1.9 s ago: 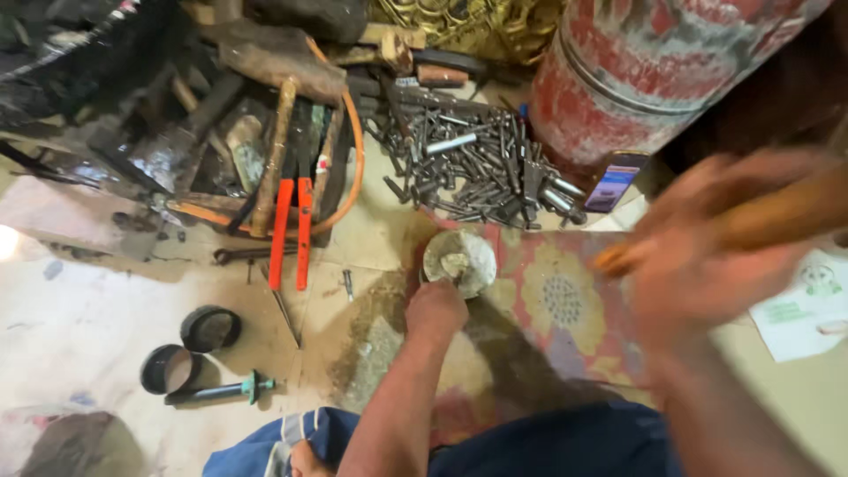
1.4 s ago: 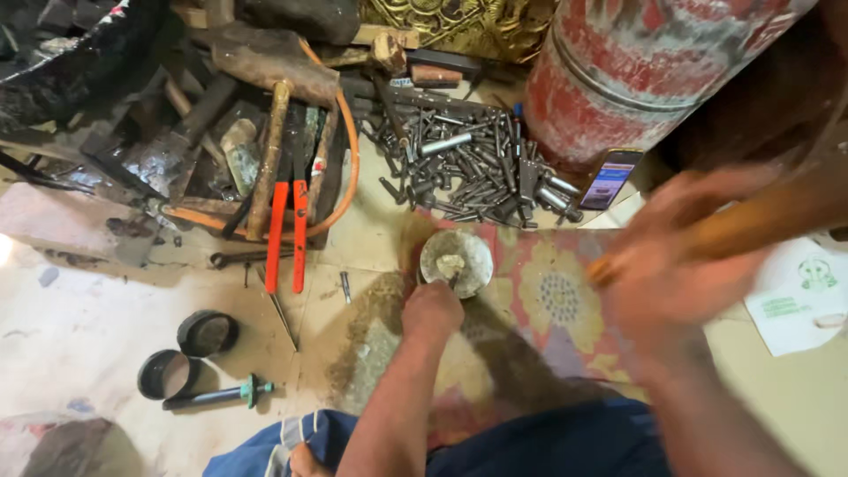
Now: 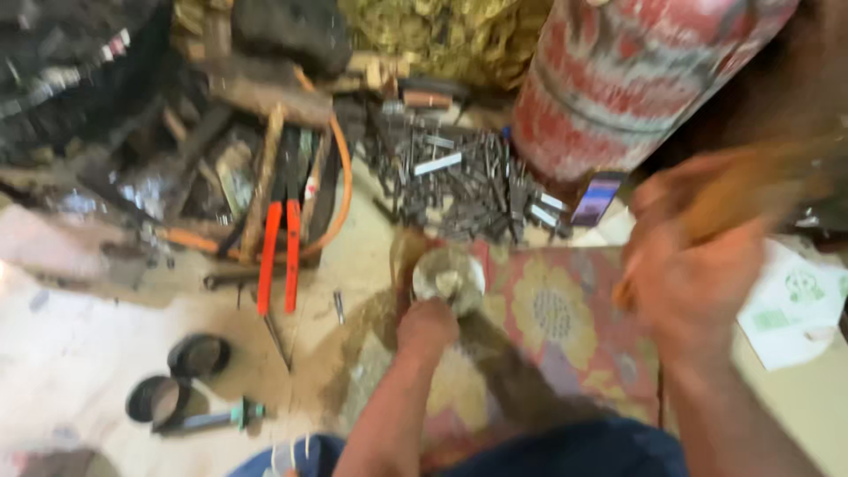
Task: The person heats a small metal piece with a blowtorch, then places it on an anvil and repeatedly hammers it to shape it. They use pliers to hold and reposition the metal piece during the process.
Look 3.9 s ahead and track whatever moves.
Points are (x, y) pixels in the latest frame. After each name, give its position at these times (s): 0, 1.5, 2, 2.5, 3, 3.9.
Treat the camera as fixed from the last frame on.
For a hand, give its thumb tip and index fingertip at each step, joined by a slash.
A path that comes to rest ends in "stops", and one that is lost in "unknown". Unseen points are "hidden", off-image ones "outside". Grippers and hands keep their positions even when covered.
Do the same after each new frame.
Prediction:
wooden-handled hammer: (735, 196) (756, 184) (773, 198) (824, 189) (799, 176) outside
blue-handled pliers: (440, 303) (443, 301) (443, 301) (442, 301) (439, 300) (422, 302)
small silvery metal piece: (449, 282) (452, 279) (454, 280) (453, 280) (451, 278) (438, 257)
left hand: (446, 318)/(442, 315) (441, 296)/(440, 299) (441, 312)/(438, 312) (442, 314)/(438, 312) (444, 314)/(439, 315) (432, 311)/(406, 303)
right hand: (649, 242)/(656, 225) (648, 228)/(661, 225) (635, 223)/(653, 222) (691, 232)/(706, 226) (674, 229)/(691, 219) outside

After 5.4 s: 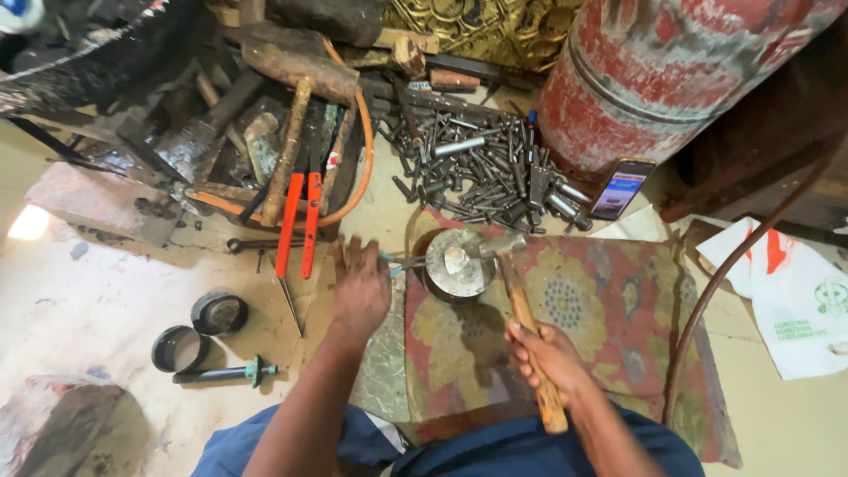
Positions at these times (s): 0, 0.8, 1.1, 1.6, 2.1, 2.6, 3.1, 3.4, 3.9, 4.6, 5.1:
wooden-handled hammer: (526, 325) (501, 305) (496, 306) (502, 305) (501, 295) (565, 268) (634, 249) (693, 214) (665, 208) (646, 242) (653, 246)
blue-handled pliers: (400, 261) (429, 302) (435, 294) (441, 291) (447, 286) (460, 286) (456, 287) (453, 287) stops
small silvery metal piece: (454, 260) (457, 263) (455, 263) (465, 260) (471, 260) (478, 260) (465, 259) (463, 260) stops
left hand: (390, 275)/(381, 261) (431, 315)/(423, 320) (431, 304)/(429, 294) (449, 296)/(432, 301) (449, 293)/(451, 295) (456, 299)/(457, 299) (448, 301)/(450, 302) (445, 300)/(446, 299) (452, 296)/(447, 292) (442, 303)/(443, 305) (441, 306)/(440, 305)
right hand: (512, 324)/(507, 336) (491, 300)/(476, 306) (485, 303)/(472, 308) (483, 306)/(486, 310) (514, 299)/(510, 287) (535, 296)/(540, 284) (555, 279)/(564, 246) (646, 273)/(652, 246) (615, 284)/(619, 249) (561, 276)/(577, 249) (562, 273)/(582, 250)

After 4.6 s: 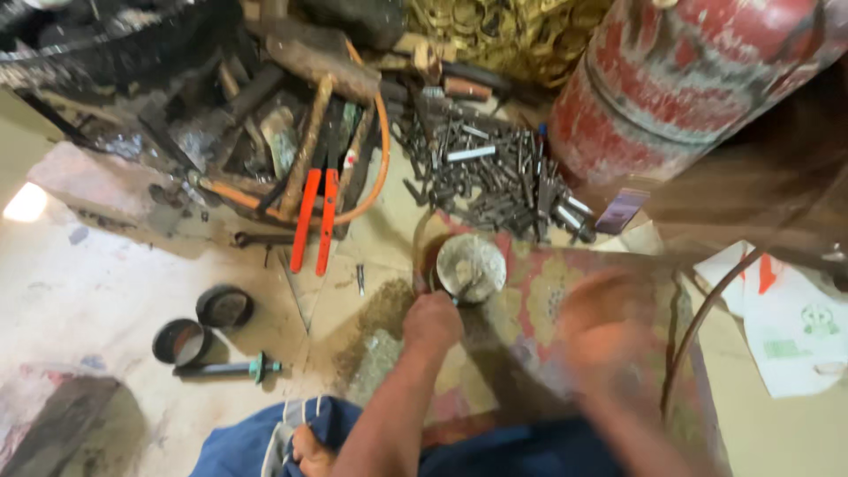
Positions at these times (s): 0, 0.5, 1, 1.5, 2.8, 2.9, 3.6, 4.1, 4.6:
wooden-handled hammer: (656, 258) (663, 262) (678, 268) (707, 283) (551, 235) (717, 214) (503, 318) (510, 317) (542, 290)
left hand: (445, 308)/(445, 311) (443, 312)/(441, 310) (442, 314)/(439, 312) (441, 314)/(438, 313) (439, 311)/(432, 306) stops
right hand: (570, 287)/(587, 261) (572, 285)/(592, 263) (581, 288)/(604, 263) (608, 277)/(623, 260) (553, 299)/(562, 281) (632, 271)/(657, 240) (503, 338)/(512, 312) (518, 334)/(517, 319) (544, 309)/(546, 306)

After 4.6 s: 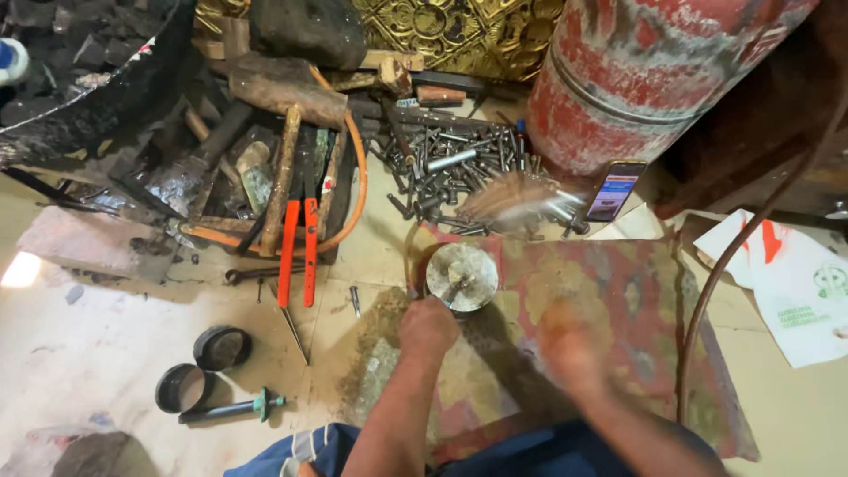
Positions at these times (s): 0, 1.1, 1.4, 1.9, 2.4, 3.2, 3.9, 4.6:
wooden-handled hammer: (546, 285) (499, 267) (617, 242) (557, 240) (590, 227) (538, 286) (542, 261) (799, 214)
blue-handled pliers: (447, 299) (367, 337) (441, 299) (448, 295) (449, 296) (449, 295) (444, 304) (448, 307)
small silvery metal piece: (457, 273) (388, 287) (452, 269) (457, 266) (456, 268) (459, 269) (456, 280) (456, 281)
left hand: (442, 318)/(438, 316) (369, 351)/(360, 350) (432, 314)/(432, 316) (446, 298)/(446, 308) (446, 298)/(448, 303) (446, 309)/(449, 313) (443, 303)/(443, 308) (446, 322)/(446, 325)
right hand: (550, 304)/(552, 301) (482, 293)/(488, 308) (592, 264)/(593, 238) (551, 277)/(553, 265) (573, 270)/(579, 260) (543, 293)/(548, 281) (549, 311)/(557, 299) (649, 239)/(663, 223)

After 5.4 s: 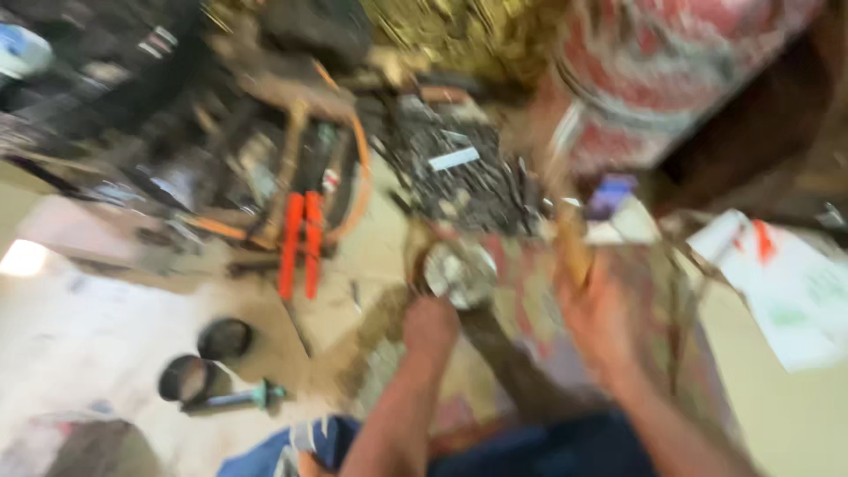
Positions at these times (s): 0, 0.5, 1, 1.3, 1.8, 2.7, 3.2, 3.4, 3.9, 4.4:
wooden-handled hammer: (570, 225) (581, 212) (555, 228) (558, 280) (520, 299) (731, 206) (768, 211) (525, 303) (527, 305) (743, 271)
blue-handled pliers: (444, 297) (446, 292) (448, 296) (448, 295) (448, 291) (447, 295) (445, 296) (445, 293) (447, 292) (418, 325)
small silvery metal piece: (453, 270) (456, 267) (455, 270) (456, 273) (457, 267) (456, 271) (455, 272) (455, 271) (456, 270) (439, 282)
left hand: (445, 301)/(443, 309) (447, 294)/(445, 300) (445, 297)/(444, 300) (442, 307)/(443, 312) (444, 307)/(443, 311) (443, 310)/(443, 312) (442, 306)/(441, 311) (440, 303)/(440, 308) (442, 308)/(442, 313) (422, 344)/(411, 339)
right hand: (561, 280)/(574, 279) (570, 266)/(574, 264) (562, 279)/(569, 263) (547, 285)/(569, 280) (540, 280)/(553, 282) (622, 267)/(641, 251) (646, 266)/(656, 239) (537, 321)/(548, 299) (540, 321)/(549, 313) (749, 263)/(756, 240)

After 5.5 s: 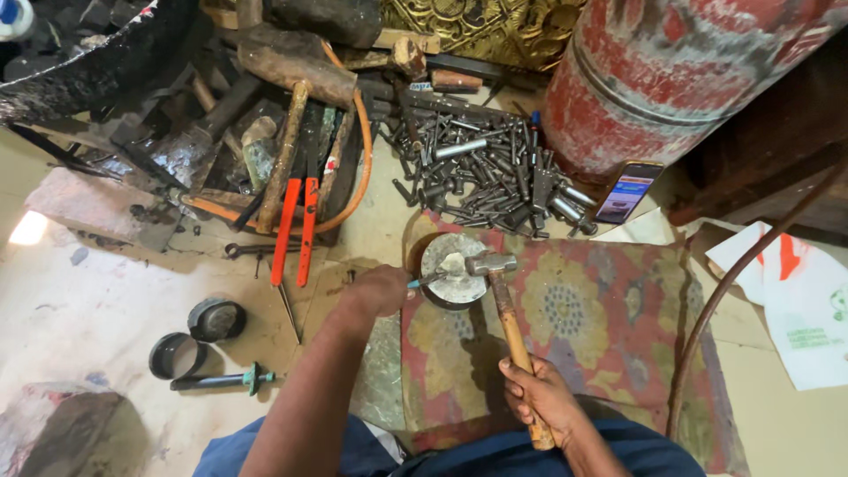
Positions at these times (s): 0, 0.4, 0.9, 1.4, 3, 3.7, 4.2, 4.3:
wooden-handled hammer: (514, 344) (514, 338) (500, 319) (495, 328) (536, 245) (500, 307) stops
blue-handled pliers: (416, 284) (400, 308) (424, 312) (433, 307) (410, 328) (450, 308) (450, 292) (451, 291)
left hand: (413, 294)/(405, 288) (404, 321)/(407, 327) (427, 323)/(420, 330) (438, 317)/(426, 323) (414, 339)/(410, 342) (459, 315)/(450, 326) (460, 309)/(458, 309) (458, 308)/(454, 305)
right hand: (508, 362)/(512, 371) (503, 358)/(513, 368) (490, 335)/(498, 346) (482, 344)/(493, 352) (493, 238)/(499, 248) (485, 307)/(498, 307) stops

